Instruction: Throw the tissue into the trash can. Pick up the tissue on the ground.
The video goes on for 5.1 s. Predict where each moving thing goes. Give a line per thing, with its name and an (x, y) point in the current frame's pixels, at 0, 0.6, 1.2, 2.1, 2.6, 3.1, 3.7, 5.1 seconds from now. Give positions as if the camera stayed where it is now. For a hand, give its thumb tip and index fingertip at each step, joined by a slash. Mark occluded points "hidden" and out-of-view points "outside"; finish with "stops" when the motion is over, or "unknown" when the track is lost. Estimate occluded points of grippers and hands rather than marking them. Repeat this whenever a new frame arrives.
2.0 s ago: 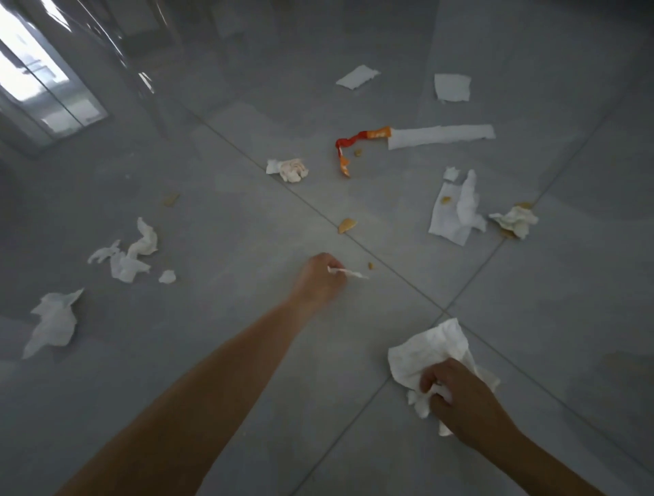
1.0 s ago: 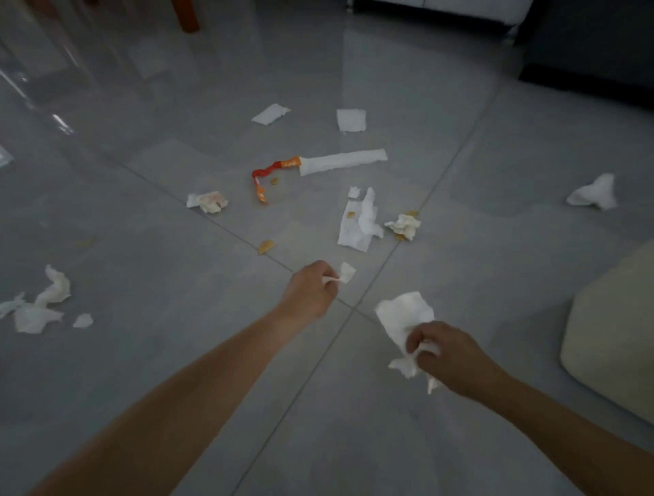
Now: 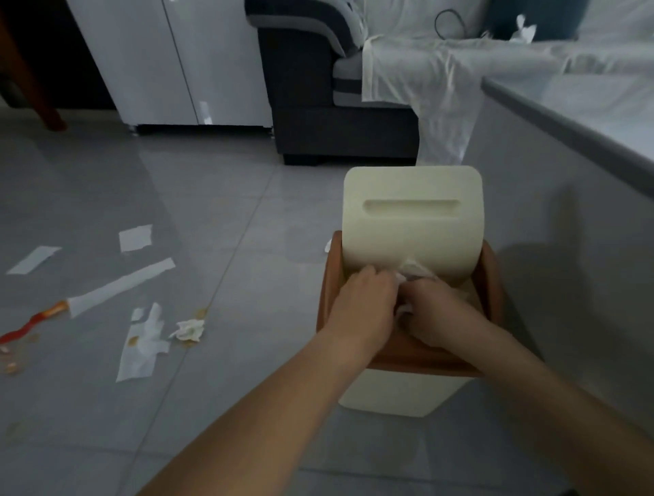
cream trash can swing lid: (413, 218) (402, 260) hidden hidden hidden hidden hidden hidden
left hand: (393, 294)/(393, 289) (369, 300)/(380, 280) unknown
right hand: (400, 306)/(392, 301) (404, 277)/(403, 272) unknown

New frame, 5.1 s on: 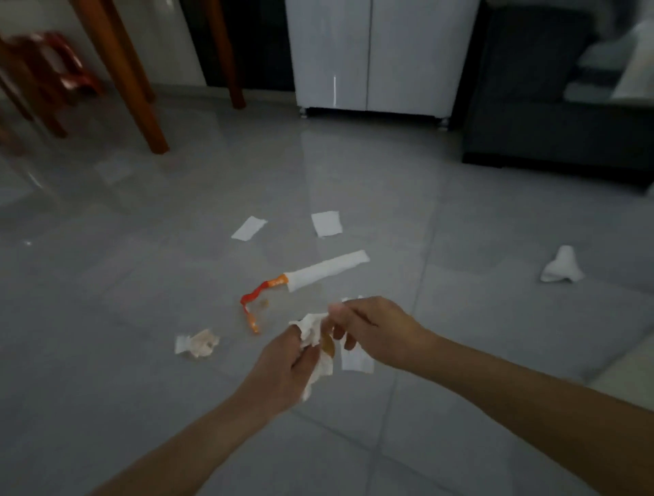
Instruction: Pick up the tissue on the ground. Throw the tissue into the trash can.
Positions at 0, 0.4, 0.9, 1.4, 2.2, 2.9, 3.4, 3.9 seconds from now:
crumpled white tissue: (310, 332) (587, 287) outside hidden hidden hidden hidden hidden
twisted white tissue: (318, 363) (624, 288) outside hidden hidden hidden hidden hidden
stained folded white tissue: (357, 353) (357, 353) (357, 353) (357, 353) (357, 353) (354, 342) (349, 349) (343, 360)
crumpled stained tissue ball: hidden (397, 338) (397, 338) (397, 338) (397, 338) (390, 348) (386, 327) (392, 335)
left hand: (320, 338)/(323, 340) (650, 305)/(644, 293) outside outside (376, 345)/(372, 318) (360, 344)/(344, 320) (353, 347)/(355, 341) (344, 346)/(341, 341)
right hand: (328, 304)/(327, 330) outside outside outside (532, 253)/(538, 251) (397, 347)/(393, 341) (395, 324)/(392, 318) (395, 333)/(404, 333)

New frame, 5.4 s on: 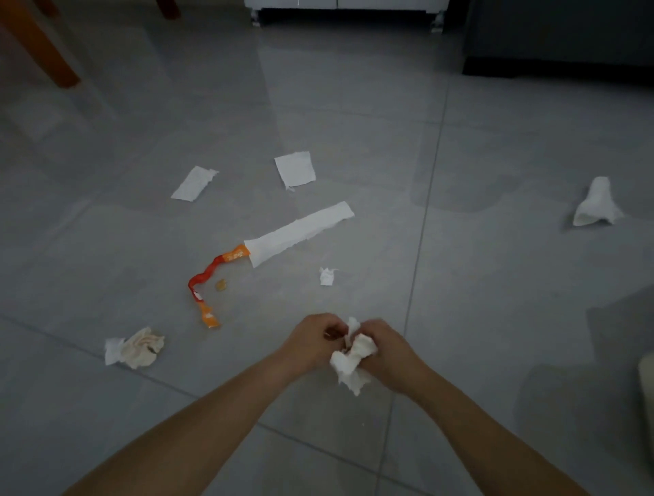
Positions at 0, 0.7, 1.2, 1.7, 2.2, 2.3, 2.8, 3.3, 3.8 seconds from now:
stained folded white tissue: (350, 366) hidden outside hidden hidden hidden hidden hidden hidden
crumpled stained tissue ball: (355, 350) hidden outside hidden hidden hidden hidden hidden hidden
crumpled beige-stained tissue: (136, 349) (136, 349) (136, 349) (136, 349) (136, 349) (143, 341) (180, 306) (215, 272) (226, 293)
red and orange wrapper: (202, 277) (202, 277) (202, 277) (202, 277) (202, 277) (202, 277) (202, 277) (218, 264) (217, 309)
orange peel scrap: (232, 400) (232, 400) (232, 400) (232, 400) (232, 400) (232, 400) (232, 400) (249, 369) (265, 340)
left hand: (344, 341)/(346, 336) (648, 313)/outside (576, 341)/(592, 293) (525, 328)/(535, 286) unknown

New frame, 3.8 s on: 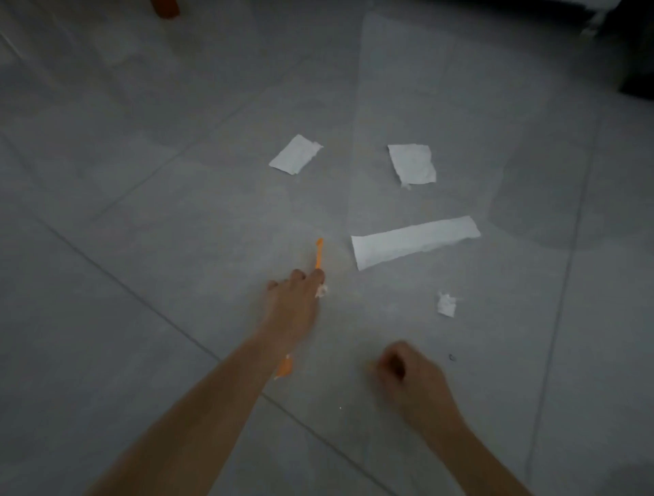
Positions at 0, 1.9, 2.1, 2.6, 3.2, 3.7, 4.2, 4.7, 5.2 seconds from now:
small rectangular white tissue: (295, 154) (295, 154) (295, 154) (295, 154) (295, 154) (305, 158) (437, 168) (528, 287) (542, 284)
square white tissue: (412, 165) (412, 165) (412, 165) (412, 165) (412, 165) (412, 165) (415, 168) (513, 276) (525, 274)
long white tissue strip: (414, 240) (414, 240) (414, 240) (414, 240) (414, 240) (406, 250) (427, 264) outside outside

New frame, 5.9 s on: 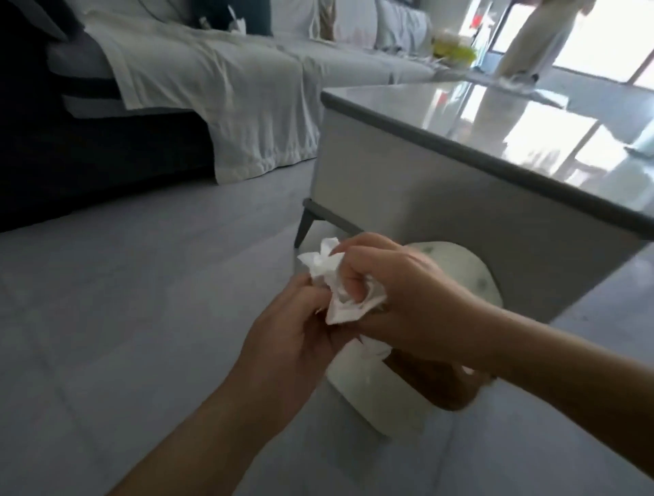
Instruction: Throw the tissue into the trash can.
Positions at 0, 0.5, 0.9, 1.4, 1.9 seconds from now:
cream trash can swing lid: (455, 276) (453, 293) (436, 253) (436, 269) (454, 295)
small rectangular white tissue: (327, 271) (505, 302) (452, 302) hidden hidden
square white tissue: (331, 281) (497, 308) (446, 306) hidden hidden
long white tissue strip: (353, 305) (476, 322) (441, 309) hidden hidden
pointed crumpled white tissue: (344, 288) (486, 299) (435, 302) hidden hidden
left hand: (343, 295)/(368, 275) (468, 329)/(440, 272) (442, 315)/(442, 261) (445, 317)/(433, 261) (460, 324)/(423, 266)
right hand: (330, 314)/(356, 302) (492, 305)/(506, 305) (427, 350)/(415, 313) (448, 336)/(444, 332) (491, 323)/(483, 279)

